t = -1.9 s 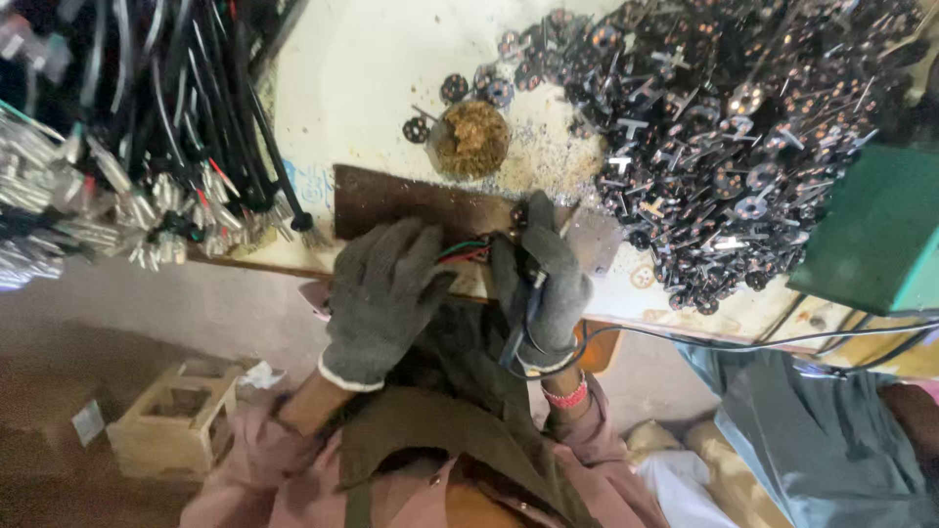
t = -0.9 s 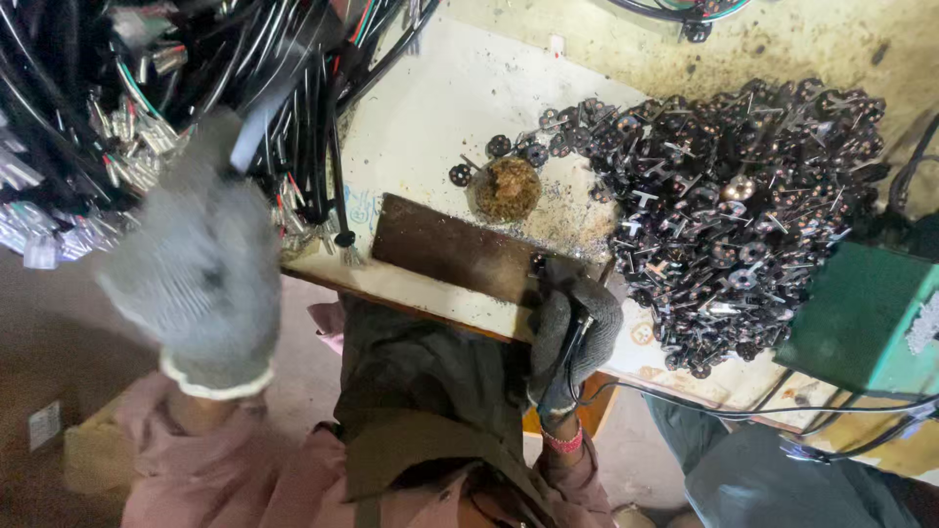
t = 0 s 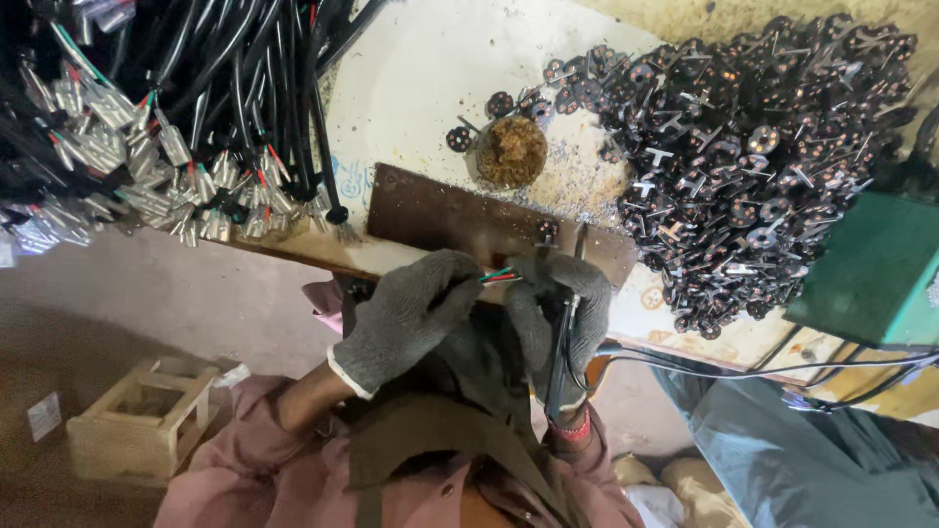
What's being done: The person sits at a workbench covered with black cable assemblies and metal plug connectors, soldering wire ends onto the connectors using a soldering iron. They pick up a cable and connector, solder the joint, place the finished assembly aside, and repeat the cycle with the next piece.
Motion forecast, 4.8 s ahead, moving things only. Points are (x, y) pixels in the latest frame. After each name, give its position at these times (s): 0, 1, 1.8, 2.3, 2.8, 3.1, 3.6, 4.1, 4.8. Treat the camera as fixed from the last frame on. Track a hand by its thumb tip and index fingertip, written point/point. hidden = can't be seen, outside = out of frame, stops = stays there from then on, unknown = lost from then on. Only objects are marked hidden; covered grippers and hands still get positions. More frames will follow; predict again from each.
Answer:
soldering iron with blue handle: (565, 323) (564, 321) (563, 328) (564, 303) (541, 300) (550, 341) (541, 334) stops
black cable with red and green wires: (472, 282) (470, 297) (457, 304) (461, 185) (460, 259) (456, 268) stops
round black plug connector: (547, 232) (547, 232) (547, 232) (532, 237) (502, 246) (506, 246) (509, 242) (511, 249) (506, 240)
left hand: (474, 292)/(471, 275) (475, 303)/(474, 283) (488, 310)/(485, 293) (487, 174)/(472, 173) (489, 256)/(479, 246) (497, 260)/(478, 258) (503, 259)/(493, 251) (497, 272)/(501, 250) (501, 275)/(498, 254)
right hand: (521, 290)/(557, 272) (509, 303)/(552, 278) (512, 304)/(555, 286) (523, 263)/(562, 257) (495, 275)/(535, 257) (535, 318)/(544, 296) (521, 322)/(535, 301) (519, 320)/(535, 300) (516, 310)/(533, 301)

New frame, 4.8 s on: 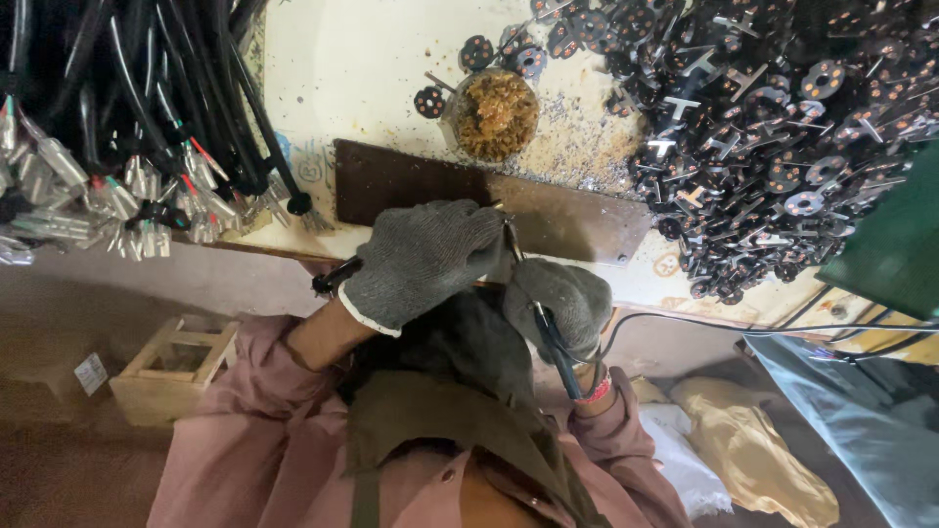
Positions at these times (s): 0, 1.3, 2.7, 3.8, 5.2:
soldering iron with blue handle: (540, 312) (567, 304) (518, 307) (565, 290) (563, 296)
black cable with red and green wires: (437, 246) (437, 246) (440, 252) (453, 256) (431, 252)
round black plug connector: (499, 214) (507, 224) (491, 221) (499, 220) (467, 213)
left hand: (495, 253)/(490, 231) (491, 235)/(483, 233) (488, 239)/(472, 228) (485, 262)/(480, 249) (457, 253)/(454, 238)
right hand: (514, 288)/(531, 281) (547, 290)/(560, 273) (482, 294)/(509, 274) (507, 254)/(553, 238) (518, 246)/(530, 229)

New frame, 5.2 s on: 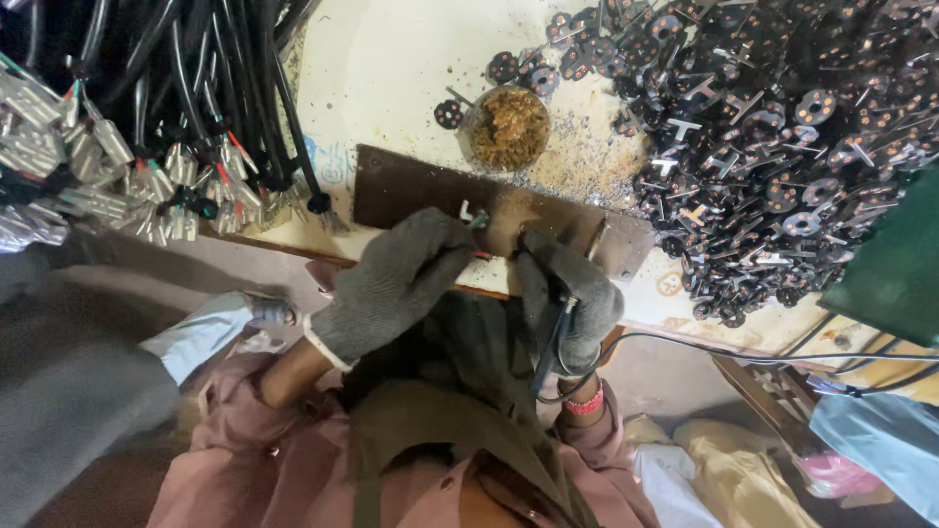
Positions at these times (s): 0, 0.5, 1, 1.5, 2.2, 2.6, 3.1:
soldering iron with blue handle: (566, 308) (555, 308) (553, 296) (556, 298) (551, 328) stops
round black plug connector: (477, 220) (508, 243) (516, 237) stops
left hand: (465, 257)/(462, 243) (482, 264)/(494, 243) (499, 256)/(500, 242) (499, 258)/(494, 234) (503, 255)/(497, 239) (502, 257)/(494, 241) (505, 259)/(493, 246)
right hand: (525, 258)/(537, 241) (521, 267)/(543, 252) (508, 266)/(547, 249) (513, 263)/(543, 241) (532, 310)/(544, 295) stops

